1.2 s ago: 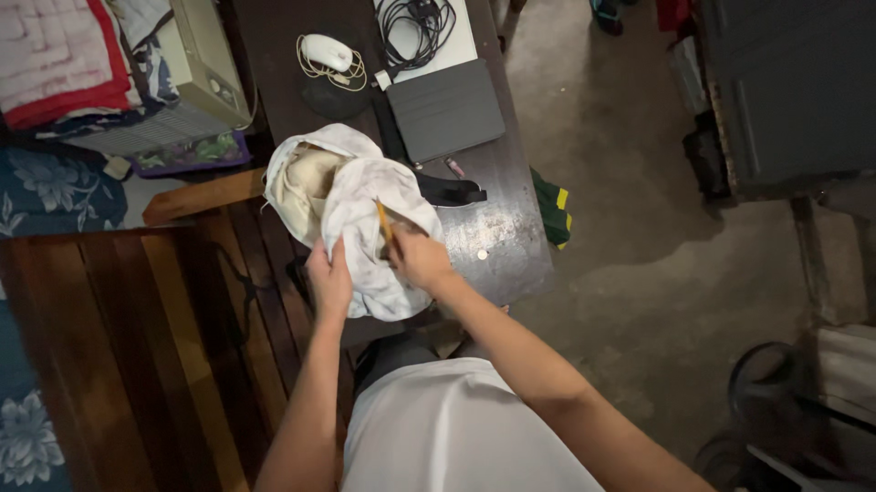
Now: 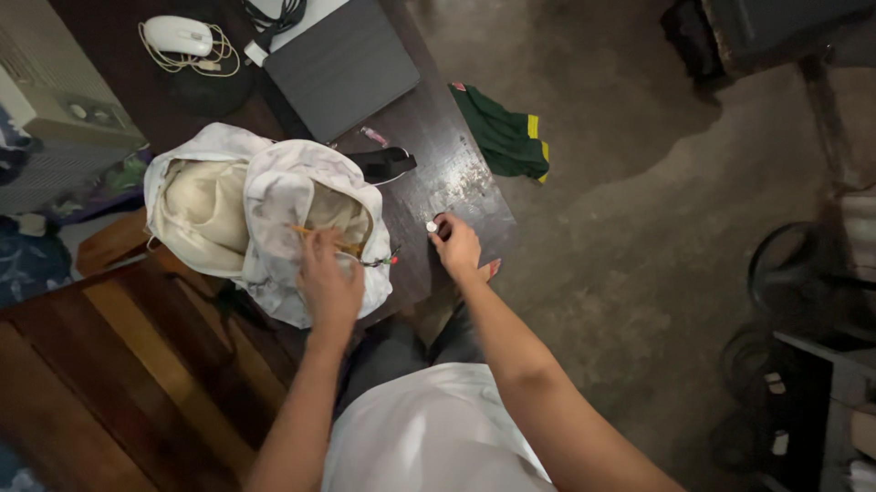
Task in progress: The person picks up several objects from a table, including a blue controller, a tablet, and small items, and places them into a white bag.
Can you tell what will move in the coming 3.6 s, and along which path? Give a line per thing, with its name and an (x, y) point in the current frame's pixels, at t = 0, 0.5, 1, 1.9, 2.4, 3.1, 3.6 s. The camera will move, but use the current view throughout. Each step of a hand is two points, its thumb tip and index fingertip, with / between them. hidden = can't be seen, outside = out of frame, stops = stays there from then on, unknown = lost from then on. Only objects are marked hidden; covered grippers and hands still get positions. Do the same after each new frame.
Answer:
white fabric backpack: (267, 221) (269, 220) (266, 228) (245, 244) (235, 251) (233, 232) (251, 221)
yellow pencil: (326, 242) (355, 230) (294, 238) (294, 238) (294, 238) hidden hidden
small white eraser: (431, 227) (433, 228) (389, 240) hidden hidden hidden hidden
left hand: (357, 261)/(339, 234) (347, 226)/(346, 210) (365, 247)/(365, 241) (245, 247)/(237, 240) (187, 256)/(175, 244) (348, 232)/(348, 220) (340, 212)/(329, 209)
right hand: (430, 236)/(439, 224) (431, 233)/(438, 231) (403, 246)/(404, 242) (328, 229)/(340, 217) (338, 249)/(335, 235) (414, 160)/(422, 160) (372, 214)/(368, 200)

